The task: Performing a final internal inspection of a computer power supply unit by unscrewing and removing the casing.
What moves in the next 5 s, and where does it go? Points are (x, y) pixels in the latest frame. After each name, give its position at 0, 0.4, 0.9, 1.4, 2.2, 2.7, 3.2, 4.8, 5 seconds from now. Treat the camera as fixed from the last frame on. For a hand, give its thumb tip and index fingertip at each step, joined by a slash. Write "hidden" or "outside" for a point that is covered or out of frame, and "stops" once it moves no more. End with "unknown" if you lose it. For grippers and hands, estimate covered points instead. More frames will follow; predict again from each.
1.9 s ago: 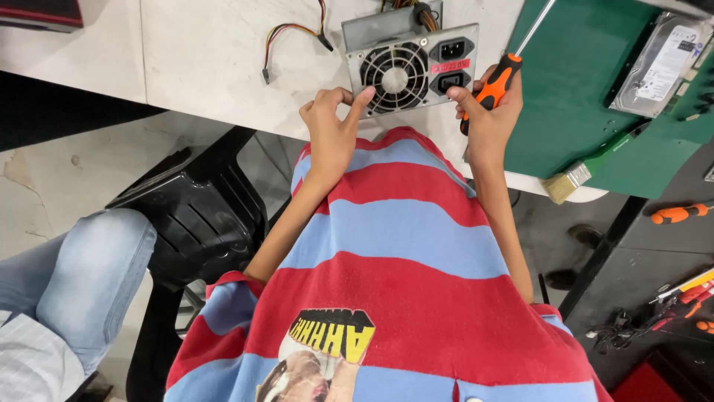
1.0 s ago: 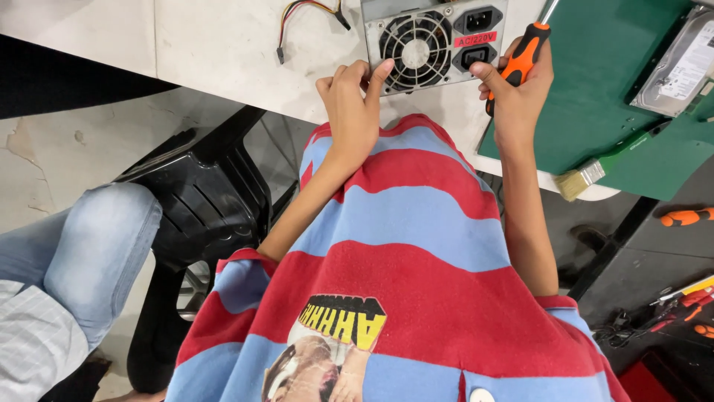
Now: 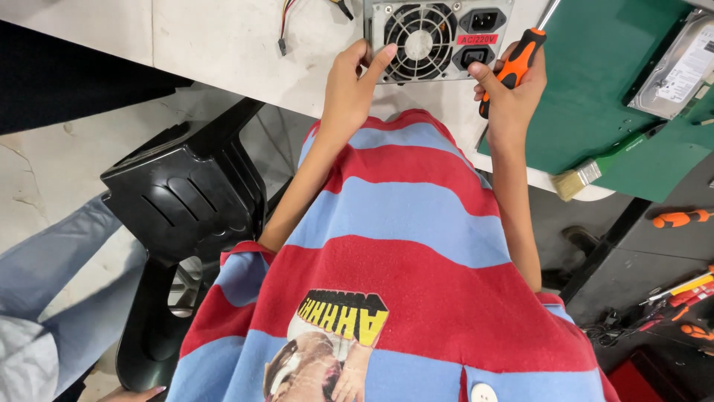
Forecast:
long orange and black screwdriver: (533, 36) (533, 36) (520, 155) (511, 184) (550, 160) (570, 147) (591, 124) (588, 116) (571, 116)
left hand: (392, 46)/(361, 74) (394, 50)/(361, 74) (392, 48)/(385, 69) (393, 45)/(373, 74) (394, 47)/(369, 77) stops
right hand: (472, 63)/(504, 64) (473, 63)/(504, 63) (506, 171)/(527, 162) (510, 202)/(527, 177) (567, 195)/(595, 166) (644, 170)/(658, 177) outside/(695, 128) (621, 121)/(647, 137) (651, 116)/(661, 105)

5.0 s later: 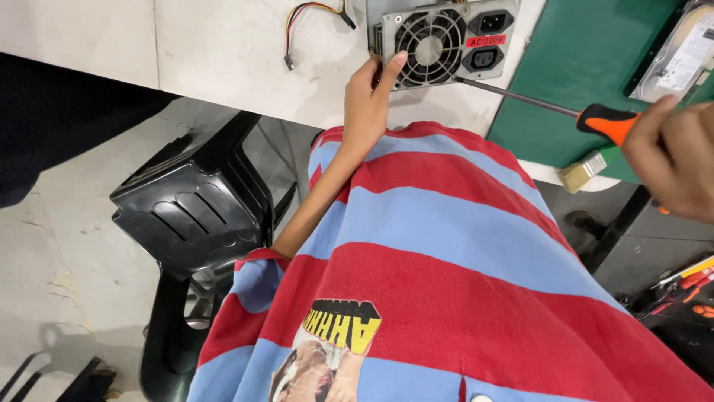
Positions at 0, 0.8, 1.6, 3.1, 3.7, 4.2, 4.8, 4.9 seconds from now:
long orange and black screwdriver: (582, 116) (585, 135) (584, 111) (587, 127) (587, 113) (572, 120) (568, 113) (572, 109)
right hand: (664, 114)/(673, 102) (605, 147)/(638, 188) (643, 107)/(647, 100) (627, 135)/(616, 155) (619, 140)/(664, 115) (605, 148)/(646, 146) (609, 129)/(661, 117) (591, 139)/(652, 103)

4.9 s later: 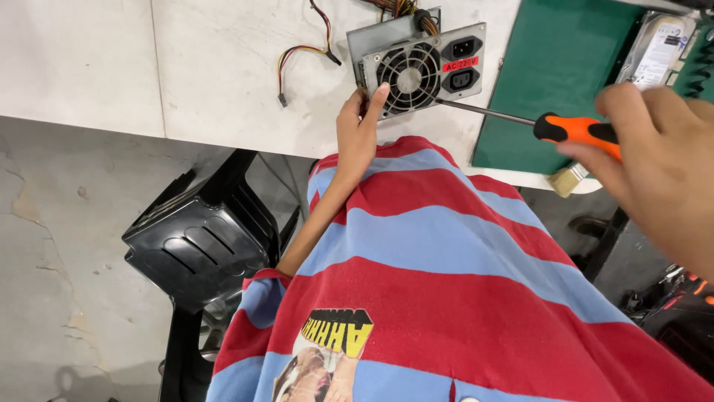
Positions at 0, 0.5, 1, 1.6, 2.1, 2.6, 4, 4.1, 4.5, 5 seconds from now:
grey computer power supply unit: (417, 65) (416, 65) (414, 64) (423, 64) (415, 67) (416, 72) (441, 56) stops
long orange and black screwdriver: (540, 125) (517, 126) (520, 125) (539, 134) (711, 249) (554, 180) (557, 192) (561, 191) (561, 189) (574, 194)
left hand: (382, 87)/(365, 118) (381, 87)/(364, 118) (380, 86)/(361, 117) (382, 83)/(361, 114) (382, 91)/(375, 80) (391, 126)/(378, 109) (596, 118)/(597, 111) (601, 111)/(595, 107) (597, 116)/(590, 110) (588, 103)/(586, 100)
right hand: (561, 151)/(610, 115) (552, 158)/(581, 143) (655, 151)/(557, 143) (548, 146)/(620, 158) (635, 265)/(652, 235) (547, 187)/(539, 191) (552, 197)/(536, 200) (554, 197)/(534, 201) (559, 199)/(539, 200) (570, 202)/(547, 206)

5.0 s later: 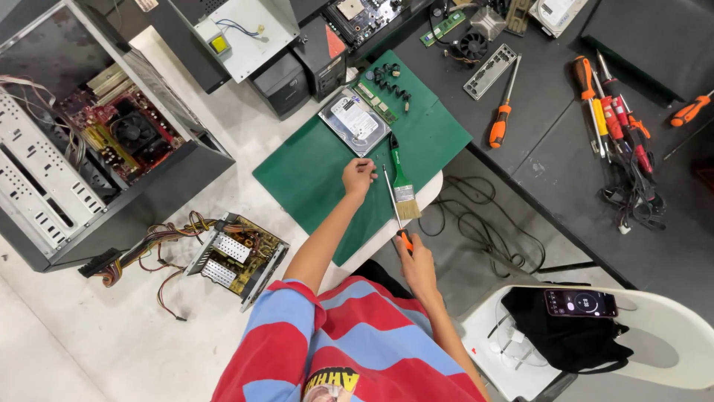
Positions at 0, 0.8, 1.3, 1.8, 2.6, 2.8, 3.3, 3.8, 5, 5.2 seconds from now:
long orange and black screwdriver: (400, 229) (361, 256) (346, 288) (325, 291) (247, 348) (308, 326) (307, 319) (297, 319) (267, 337) (268, 339)
left hand: (371, 163)/(370, 161) (327, 174)/(343, 181) (340, 207)/(340, 216) (302, 212)/(300, 223) (101, 320)/(139, 330) outside/(107, 377) (63, 392)/(4, 366) (27, 396)/outside (83, 351)/(88, 340) (85, 356)/(88, 346)
right hand: (399, 239)/(400, 250) (356, 272)/(367, 269) outside outside (284, 346)/(279, 326) (324, 352)/(313, 317) (325, 338)/(315, 310) (313, 336)/(304, 308) (285, 347)/(274, 326) (285, 349)/(275, 327)

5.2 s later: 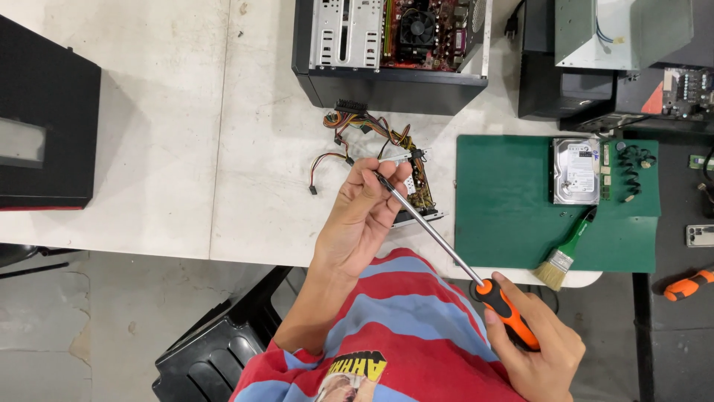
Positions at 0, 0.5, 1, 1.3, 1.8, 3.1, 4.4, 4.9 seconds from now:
grey computer power supply unit: (411, 184) (411, 184) (411, 184) (398, 193) stops
long orange and black screwdriver: (481, 284) (474, 293) (517, 288) (511, 282) (490, 305) (469, 286) (475, 283) (464, 282)
left hand: (372, 173)/(377, 167) (386, 184)/(389, 174) (380, 218)/(380, 187) (380, 235)/(387, 217) (375, 205)/(379, 208) (379, 209)/(382, 217) (382, 215)/(383, 209) (376, 210)/(377, 207)
right hand: (491, 305)/(502, 282) (490, 319)/(485, 289) (522, 313)/(515, 292) (517, 304)/(506, 298) (500, 328)/(496, 308) (494, 321)/(491, 281) (496, 296)/(502, 305) (475, 295)/(489, 309)

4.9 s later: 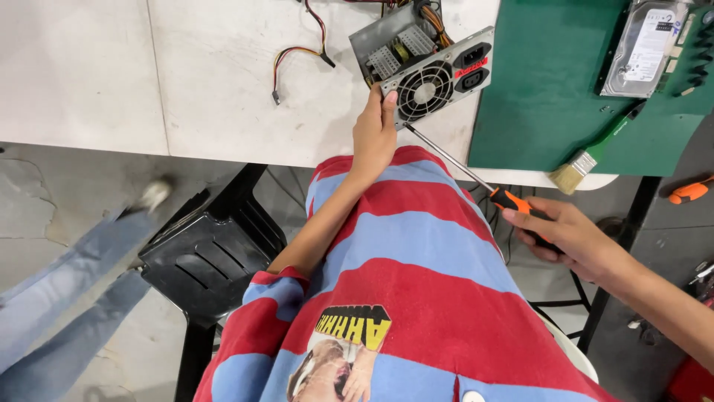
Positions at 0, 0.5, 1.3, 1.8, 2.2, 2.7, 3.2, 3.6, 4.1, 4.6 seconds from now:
long orange and black screwdriver: (495, 193) (508, 184) (502, 188) (512, 172) (512, 180) (505, 191) (524, 177) (523, 170) (518, 175) (509, 184)
left hand: (392, 95)/(389, 91) (393, 97)/(389, 88) (390, 99)/(390, 92) (392, 92)/(392, 93) (396, 94)/(396, 93) (397, 95)/(396, 87) (402, 99)/(404, 98) (398, 96)/(401, 95) (398, 98)/(400, 97) (395, 93)/(400, 87)
right hand: (508, 209)/(520, 223) (516, 205)/(533, 215) (546, 189)/(552, 194) (563, 169)/(562, 181) (517, 198)/(543, 203) (514, 214)/(534, 205) (557, 189)/(566, 190) (576, 186)/(566, 172) (534, 196)/(567, 186) (589, 201)/(543, 196)

